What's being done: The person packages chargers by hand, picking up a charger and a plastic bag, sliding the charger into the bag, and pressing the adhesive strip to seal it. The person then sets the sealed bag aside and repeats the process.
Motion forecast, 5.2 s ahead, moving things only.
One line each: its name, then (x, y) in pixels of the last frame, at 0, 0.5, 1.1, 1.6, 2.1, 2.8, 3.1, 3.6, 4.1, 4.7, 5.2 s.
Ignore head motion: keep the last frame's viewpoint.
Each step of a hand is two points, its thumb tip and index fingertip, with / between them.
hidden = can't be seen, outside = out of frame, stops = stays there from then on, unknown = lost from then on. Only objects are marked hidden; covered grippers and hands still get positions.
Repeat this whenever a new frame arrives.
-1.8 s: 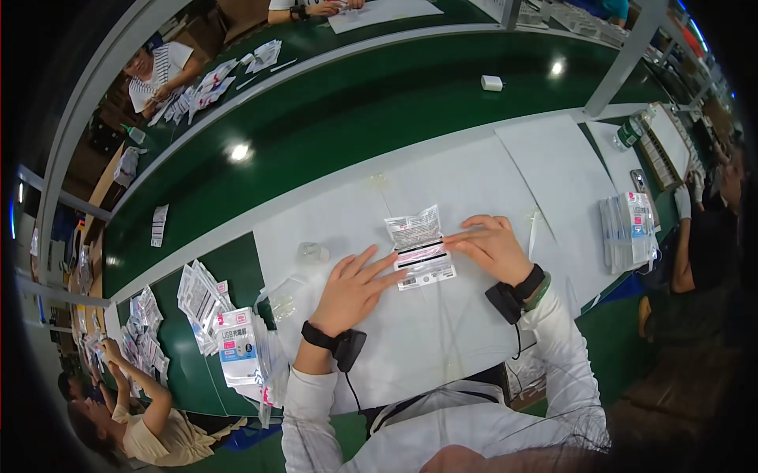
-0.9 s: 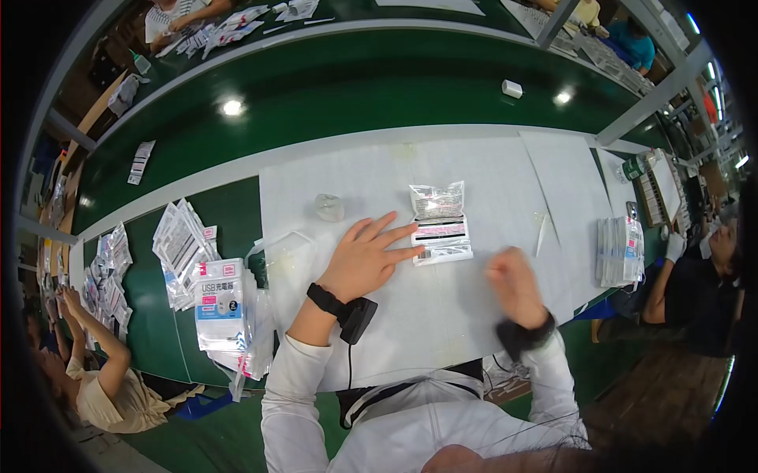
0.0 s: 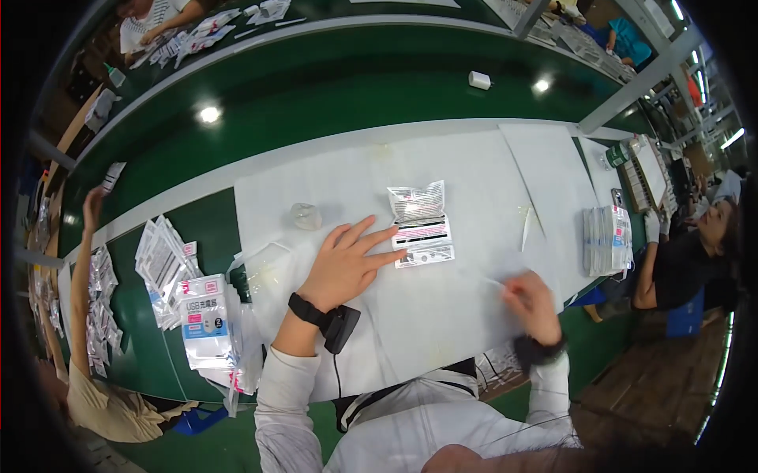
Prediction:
printed plastic bag: (420, 225) (428, 223) (438, 214) (446, 212) (421, 244) (350, 99) stops
printed plastic bag: (206, 322) (206, 322) (206, 322) (206, 322) (206, 322) (206, 297) (316, 214) (416, 233) (430, 246) (420, 248) (422, 251)
left hand: (371, 265)/(402, 254) (371, 260)/(395, 238) (390, 258)/(395, 235) (388, 247)/(396, 234) (307, 313)/(307, 298) (215, 327)/(211, 314) (300, 258)/(289, 245) (371, 255)/(363, 234) (395, 254)/(407, 247) (416, 257)/(419, 243) (405, 266)/(409, 254)
right hand: (503, 297)/(509, 292) (534, 277)/(540, 271) (453, 252)/(444, 226) (461, 243)/(448, 228) (436, 195)/(404, 157) (427, 209)/(422, 174) (417, 232)/(401, 202) (421, 228)/(414, 187) (442, 224)/(435, 177) (455, 225)/(451, 200) (427, 237)/(418, 227)

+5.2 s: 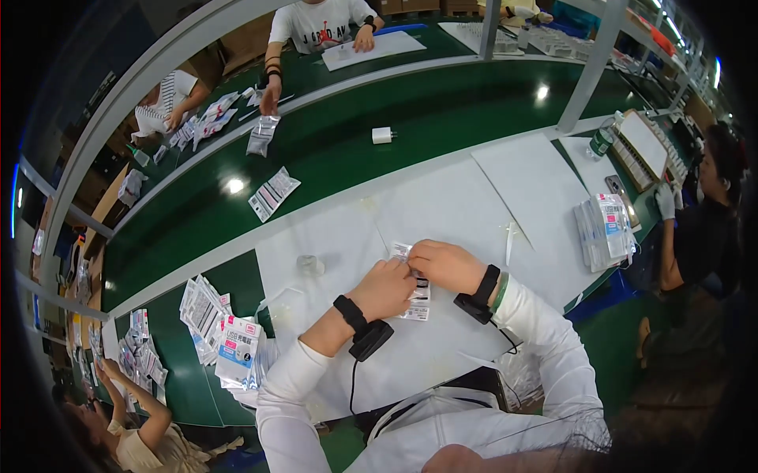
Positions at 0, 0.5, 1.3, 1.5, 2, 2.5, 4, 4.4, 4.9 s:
printed plastic bag: (413, 284) (404, 283) (413, 284) (412, 280) (419, 288) (415, 285) (413, 260) stops
white USB charger: (381, 135) (381, 135) (381, 135) (381, 135) (340, 146) (416, 176) hidden hidden hidden
left hand: (405, 300)/(406, 289) (398, 321)/(405, 314) (406, 294)/(410, 285) (403, 294)/(411, 282) (403, 294)/(422, 275) (397, 288)/(413, 270) (413, 263)/(415, 258) (403, 257)/(405, 253) (399, 275)/(405, 259)
right hand: (420, 271)/(410, 264) (417, 292)/(395, 281) (426, 314)/(392, 263) (404, 239)/(387, 211) (367, 159)/(360, 135) (444, 213)/(436, 193) (435, 272)/(432, 260) (427, 278)/(424, 266) (432, 282)/(425, 266)

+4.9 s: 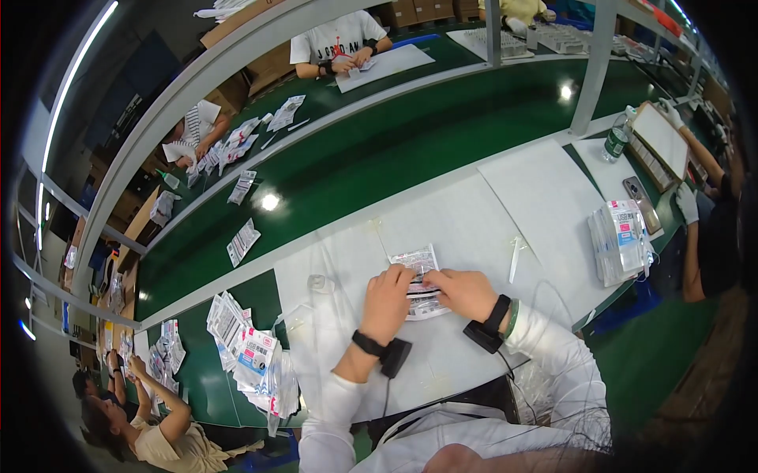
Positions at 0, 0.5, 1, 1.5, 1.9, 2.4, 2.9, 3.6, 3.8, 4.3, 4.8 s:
printed plastic bag: (419, 281) (412, 287) (409, 281) (409, 286) (408, 284) (417, 292) (418, 286) (406, 287) (409, 286) (409, 284) (381, 278)
thin adhesive backing strip: hidden hidden hidden hidden (411, 318) (587, 317) hidden hidden hidden hidden hidden
left hand: (406, 292)/(411, 277) (396, 327)/(405, 300) (403, 338)/(410, 310) (403, 335)/(410, 308) (405, 333)/(411, 309) (393, 332)/(404, 309) (390, 330)/(400, 305) (404, 327)/(404, 298) (406, 312)/(403, 294) (395, 307)/(401, 293) (348, 355)/(343, 338)
right hand: (438, 298)/(431, 283) (453, 308)/(440, 287) (417, 322)/(414, 315) (425, 332)/(428, 324) (417, 322)/(418, 314) (578, 328)/(579, 327) (588, 343)/(591, 331) (461, 294)/(442, 282) (452, 301)/(438, 277) (460, 293)/(442, 285) (418, 240)/(390, 222)

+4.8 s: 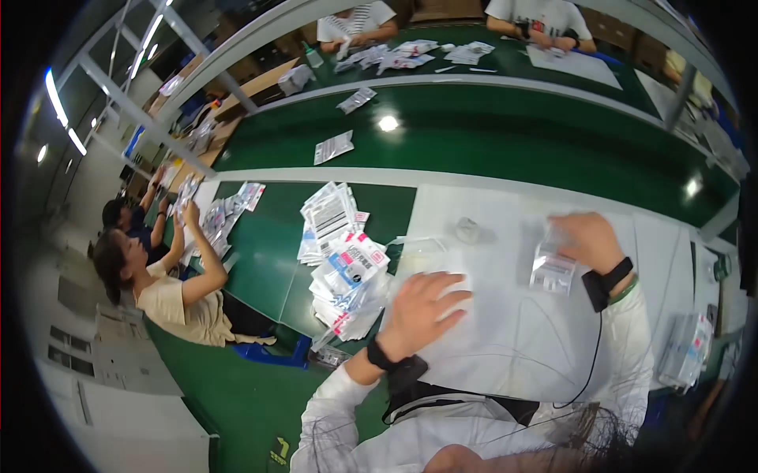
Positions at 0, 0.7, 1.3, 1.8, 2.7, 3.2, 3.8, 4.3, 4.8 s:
printed plastic bag: (554, 260) (559, 158) stops
printed plastic bag: (352, 267) (354, 257) (517, 270) (550, 280) (546, 277) (546, 275) (566, 256) (552, 275) (554, 264)
white USB charger: (467, 231) (467, 231) (467, 231) (467, 231) (467, 231) (467, 231) (473, 230) (572, 286) (556, 296)
left hand: (458, 311)/(466, 293) (354, 271)/(351, 268) (494, 279)/(485, 263) (538, 292)/(549, 278) (509, 321)/(522, 316) (538, 278)/(546, 272) (539, 287)/(548, 274) (538, 285)/(550, 280) (549, 284)/(558, 276)
right hand: (570, 241)/(558, 211) (565, 258)/(561, 248) (531, 278)/(532, 247) (548, 256)/(546, 223) (540, 318)/(540, 257) (541, 317)/(546, 248) (482, 239)/(473, 225) (567, 303)/(571, 277) (554, 312)/(566, 291)

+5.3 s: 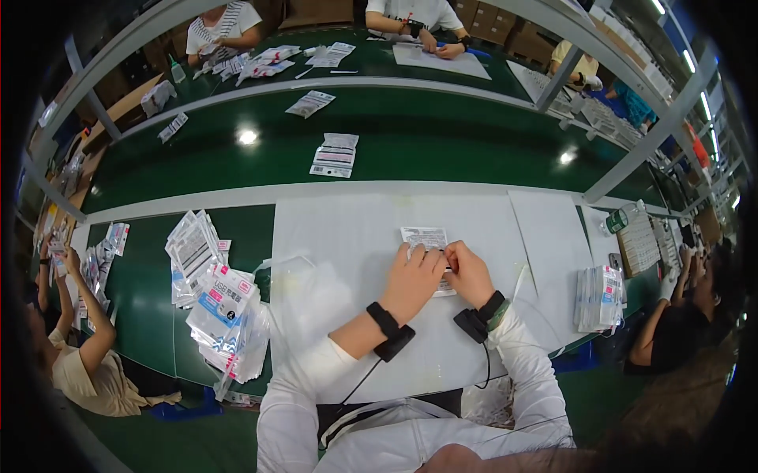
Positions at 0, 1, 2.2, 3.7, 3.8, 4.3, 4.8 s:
thin adhesive backing strip: hidden hidden hidden hidden hidden (411, 275) (558, 354)
left hand: (435, 268)/(440, 257) (389, 285)/(408, 273) (402, 283)/(406, 273) (404, 280)/(415, 268) (404, 280)/(415, 267) (404, 278)/(413, 267) (393, 284)/(403, 271)
right hand: (445, 273)/(450, 256) (446, 293)/(438, 270) (409, 297)/(414, 291) (410, 296)/(416, 289) (410, 296)/(417, 289) (411, 294)/(415, 290) (567, 351)/(565, 354)

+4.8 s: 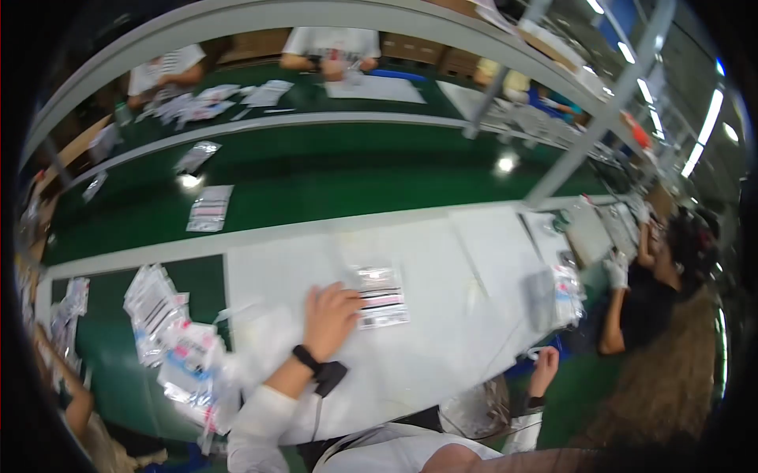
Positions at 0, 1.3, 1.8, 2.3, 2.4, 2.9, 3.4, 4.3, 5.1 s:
left hand: (357, 316)/(364, 303) (354, 320)/(368, 307) (350, 332)/(364, 310) (361, 326)/(369, 304) (360, 324)/(370, 305) (362, 323)/(373, 305) (363, 316)/(369, 302) stops
right hand: (540, 349)/(538, 352) (430, 299)/(405, 291) (426, 315)/(402, 295) (409, 331)/(399, 294) (407, 331)/(397, 294) (410, 330)/(397, 292) (409, 324)/(400, 290) (408, 312)/(399, 291) (410, 304)/(394, 295)

